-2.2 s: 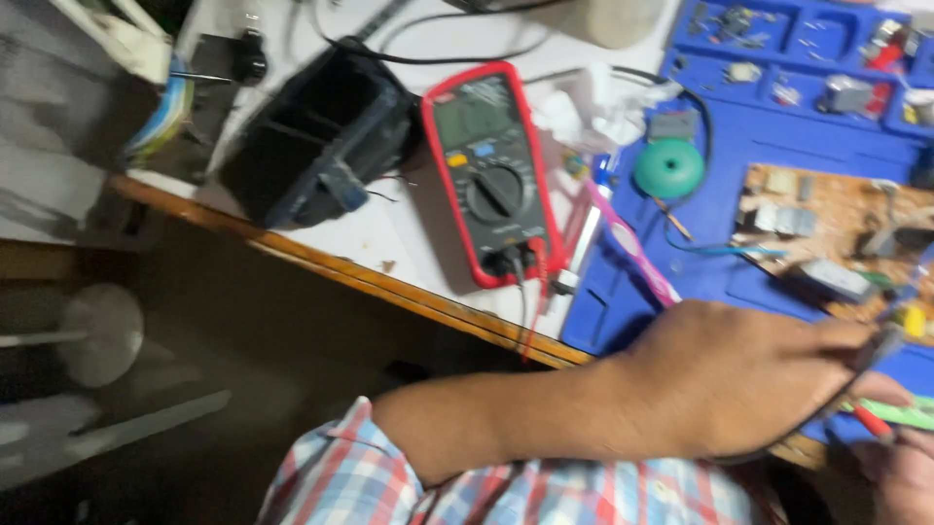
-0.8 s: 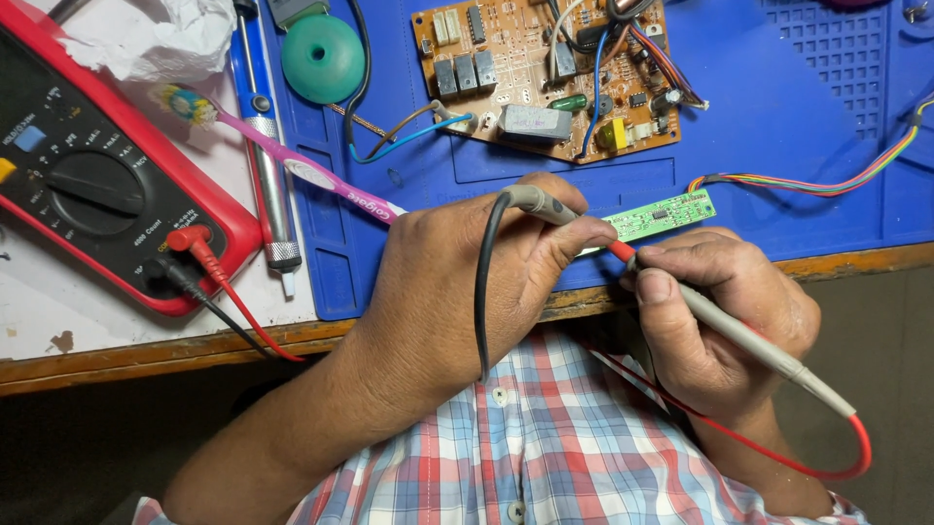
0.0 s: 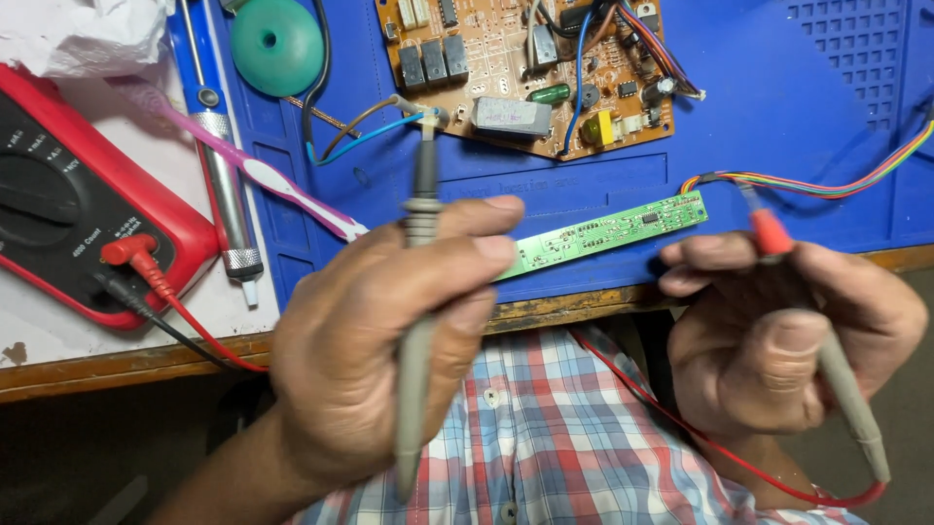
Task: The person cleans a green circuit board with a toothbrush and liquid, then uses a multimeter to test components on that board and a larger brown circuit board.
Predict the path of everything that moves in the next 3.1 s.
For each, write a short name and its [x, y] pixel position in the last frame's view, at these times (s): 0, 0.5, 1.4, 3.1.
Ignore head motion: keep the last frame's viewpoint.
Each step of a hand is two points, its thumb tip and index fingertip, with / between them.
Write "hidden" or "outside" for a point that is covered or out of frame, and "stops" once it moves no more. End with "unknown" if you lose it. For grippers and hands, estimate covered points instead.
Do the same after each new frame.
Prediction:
grey multimeter probe with black lead: [414, 321] [467, 301] [469, 242] [244, 415]
grey and red multimeter probe: [825, 335] [818, 270] [845, 279] hidden
narrow green circuit board: [601, 235] [613, 231] [661, 168] [661, 168]
left hand: [491, 288]/[485, 243] [503, 273]/[500, 253] [523, 216]/[515, 201] [310, 371]/[246, 329]
right hand: [776, 315]/[803, 257] [744, 221]/[799, 190] [825, 204]/[866, 200] unknown

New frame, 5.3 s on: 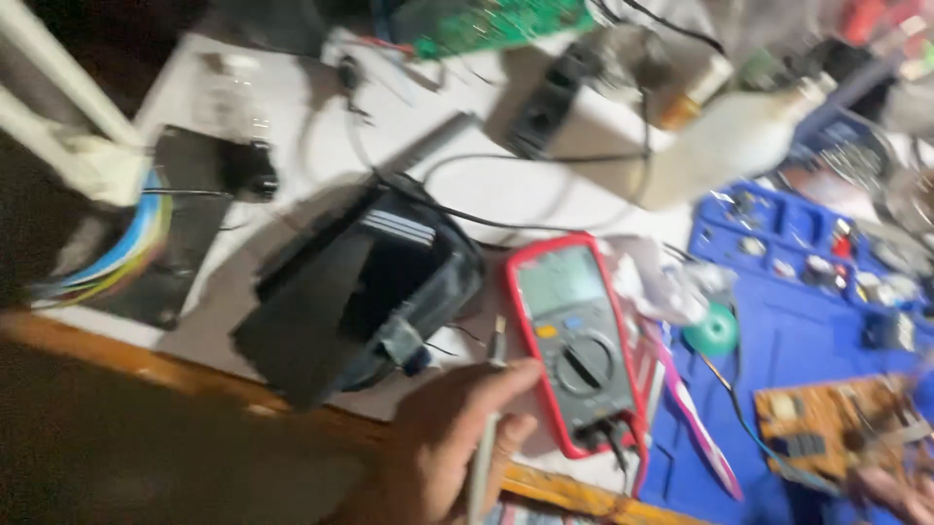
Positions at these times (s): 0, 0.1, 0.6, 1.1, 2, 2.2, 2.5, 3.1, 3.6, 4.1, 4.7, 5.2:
grey multimeter probe with black lead: [486, 430] [486, 445] [529, 495] outside [777, 520] outside [805, 489] [721, 421] outside outside outside outside
grey and red multimeter probe: hidden outside outside outside outside outside outside [851, 521] outside outside outside outside
large brown circuit board with green underside: [843, 430] [857, 438] [916, 447] [923, 448] [923, 448] [927, 458] outside [914, 460] outside outside outside outside
black power cable with blue and brown wires: [733, 382] [733, 382] [733, 382] [733, 382] [733, 382] [757, 396] [779, 406] [757, 378] outside stops
left hand: [527, 421]/[535, 372] [519, 422]/[531, 369] outside/[587, 512] [814, 523]/[814, 517] [762, 485]/[794, 493] [817, 498]/[829, 505] [801, 471]/[824, 483] [726, 398]/[753, 409] outside outside outside outside
right hand: outside outside [855, 519]/[892, 520] [813, 473]/[824, 477] [812, 486]/[819, 494] [830, 500]/[865, 523] [835, 520]/outside [816, 470]/[845, 480] outside outside outside outside

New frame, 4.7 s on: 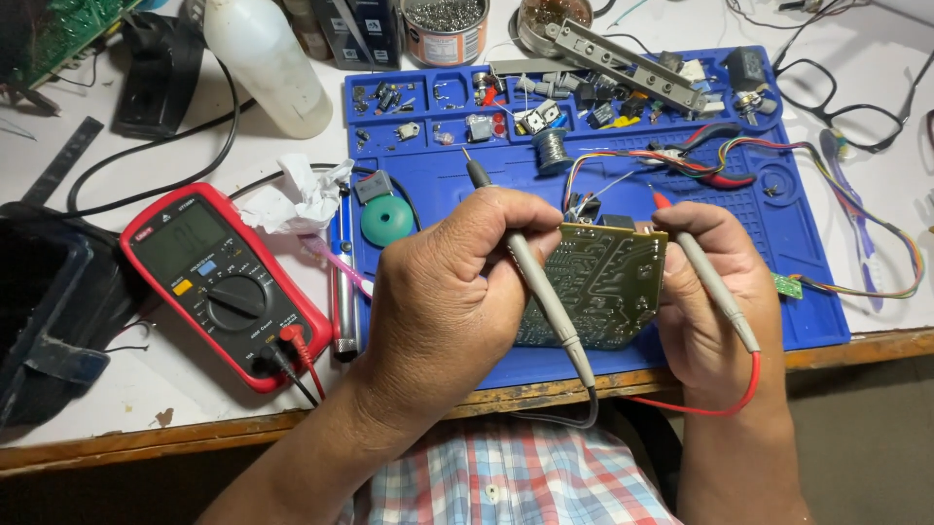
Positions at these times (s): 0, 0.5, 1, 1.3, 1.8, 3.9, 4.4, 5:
grey multimeter probe with black lead: [534, 277] [543, 276] [446, 351] [465, 418] [471, 408] [569, 394] [470, 415] [474, 410]
grey and red multimeter probe: [708, 277] [754, 349] [763, 375] [768, 395] [773, 416] [717, 329] [773, 436] [779, 442]
large brown circuit board with green underside: [591, 283] [600, 281] [597, 296] [606, 317] [611, 324] hidden [623, 336] [627, 340]
left hand: [536, 242]/[553, 227] [546, 242]/[563, 222] [537, 354]/[515, 215] [570, 375]/[563, 295] [589, 369]/[588, 301] [643, 367]/[654, 304] [614, 380]/[603, 311] [614, 381]/[604, 309]
right hand: [669, 250]/[666, 213] [684, 313]/[714, 246] [676, 324]/[673, 274] [676, 336]/[673, 287] [674, 348]/[674, 310] [715, 368]/[710, 316] [660, 356]/[681, 332] [663, 361]/[681, 341]

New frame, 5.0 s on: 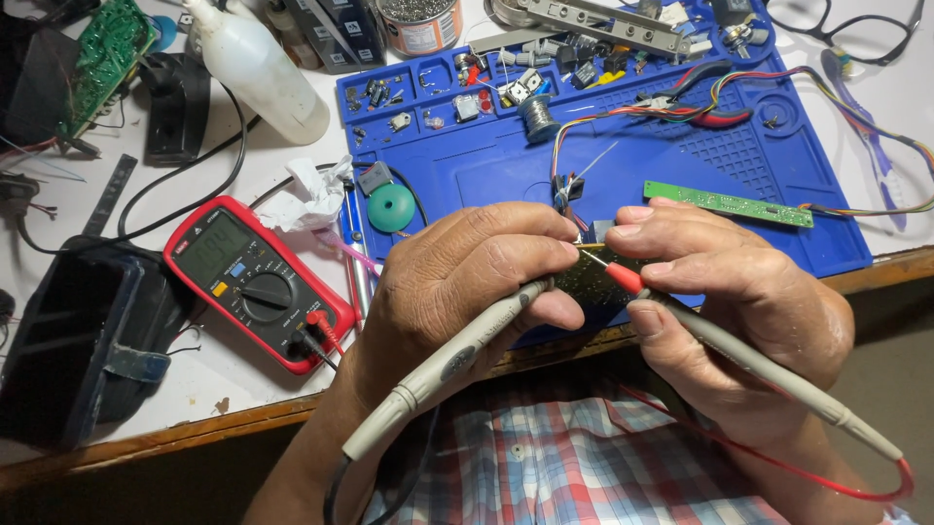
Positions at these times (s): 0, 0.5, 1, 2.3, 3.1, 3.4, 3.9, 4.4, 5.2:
grey multimeter probe with black lead: [455, 359] [467, 372] [515, 378] [499, 375] [499, 376] [498, 377] [506, 379] [480, 354] [422, 257]
grey and red multimeter probe: [752, 362] [748, 363] [747, 365] [754, 359] [754, 360] [756, 360] [754, 362] [755, 346] [748, 301]
large brown circuit board with green underside: [595, 284] [594, 287] [600, 290] [601, 288] [602, 288] [603, 288] [602, 287] [602, 278] [585, 234]
left hand: [575, 318]/[567, 258] [584, 317]/[572, 261] [604, 311]/[579, 265] [598, 309]/[575, 258] [602, 303]/[579, 259] [600, 307]/[578, 260] [603, 305]/[576, 257] [593, 302]/[576, 254] [540, 229]/[545, 190]
right hand: [639, 303]/[654, 280] [640, 303]/[654, 281] [639, 303]/[652, 283] [632, 299]/[648, 277] [637, 298]/[652, 276] [636, 298]/[651, 276] [633, 299]/[649, 277] [645, 291]/[662, 263] [679, 249]/[685, 222]

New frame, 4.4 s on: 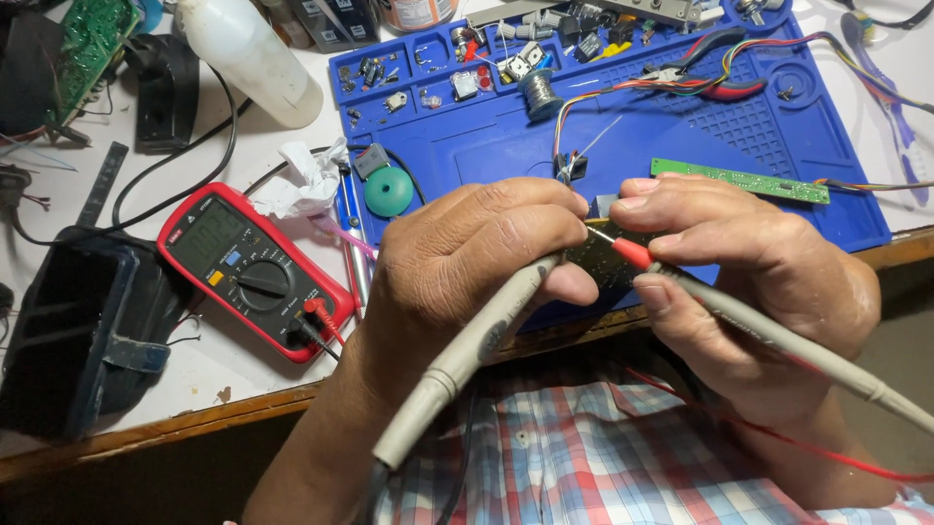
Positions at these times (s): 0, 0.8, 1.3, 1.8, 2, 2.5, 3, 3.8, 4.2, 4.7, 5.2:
grey multimeter probe with black lead: [476, 344] [415, 244] [400, 279] [416, 272] [423, 270] [430, 277] [438, 277] [448, 275] [449, 289] [454, 306] [466, 306]
grey and red multimeter probe: [766, 332] [757, 284] [736, 267] [720, 250] [719, 248] [714, 238] [716, 241] [715, 243] [718, 240] [714, 251] [724, 244]
large brown circuit board with green underside: [604, 262] [587, 216] [578, 210] [565, 201] [562, 199] [555, 193] [553, 195] [553, 208] [553, 206] [556, 206] [569, 202]
left hand: [594, 288]/[576, 238] [538, 211]/[543, 170] [494, 228]/[503, 199] [500, 223]/[501, 197] [500, 223]/[501, 199] [502, 220]/[499, 194] [504, 218]/[501, 192] [507, 217]/[504, 191] [506, 221]/[495, 183] [506, 240]/[493, 203] [524, 241]/[509, 198]
right hand: [650, 276]/[668, 246] [686, 230]/[692, 203] [667, 225]/[665, 207] [653, 208]/[643, 200] [650, 206]/[639, 198] [643, 196]/[636, 191] [642, 197]/[634, 191] [641, 200]/[636, 186] [655, 195]/[648, 176] [635, 213]/[633, 181] [642, 213]/[647, 176]

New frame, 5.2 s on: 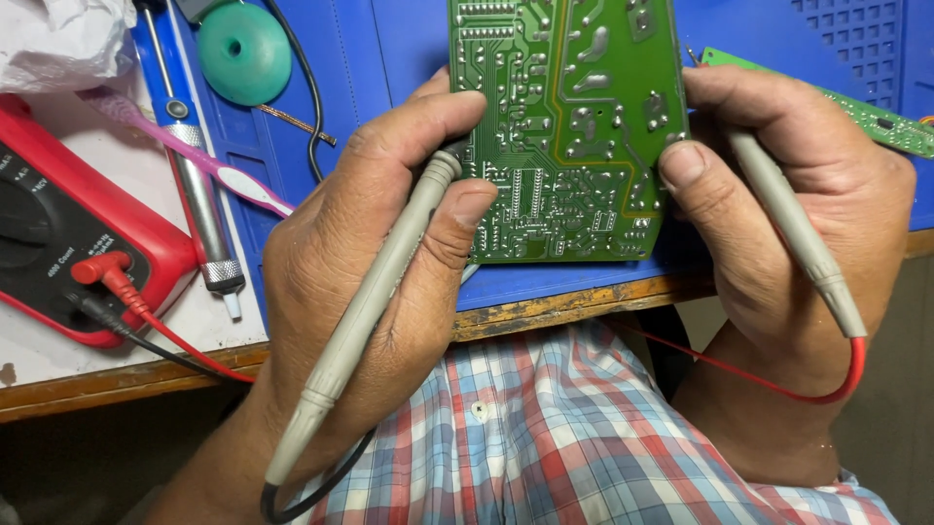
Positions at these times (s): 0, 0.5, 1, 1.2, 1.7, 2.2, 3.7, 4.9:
grey multimeter probe with black lead: [371, 299] [439, 305] [399, 355] [343, 346] [418, 416] [424, 428] [421, 273] [436, 308]
grey and red multimeter probe: [788, 216] [862, 202] [866, 213] [831, 277] [733, 379] [704, 372] [775, 325] [757, 90]
large brown circuit board with green underside: [566, 117] [674, 56] [680, 60] [659, 216] [584, 328] [577, 304] [562, 222] [538, 205]
left hand: [481, 191]/[463, 101] [556, 200]/[551, 102] [454, 253]/[467, 226] [421, 275]/[383, 219] [492, 428]/[474, 346] [497, 431]/[476, 361] [406, 226]/[425, 198] [438, 260]/[437, 251]
right hand: [674, 147]/[692, 82] [766, 119]/[819, 81] [777, 135]/[823, 112] [746, 215]/[794, 191] [671, 333]/[683, 336] [651, 328]/[657, 341] [674, 270]/[705, 259] [660, 82]/[656, 19]

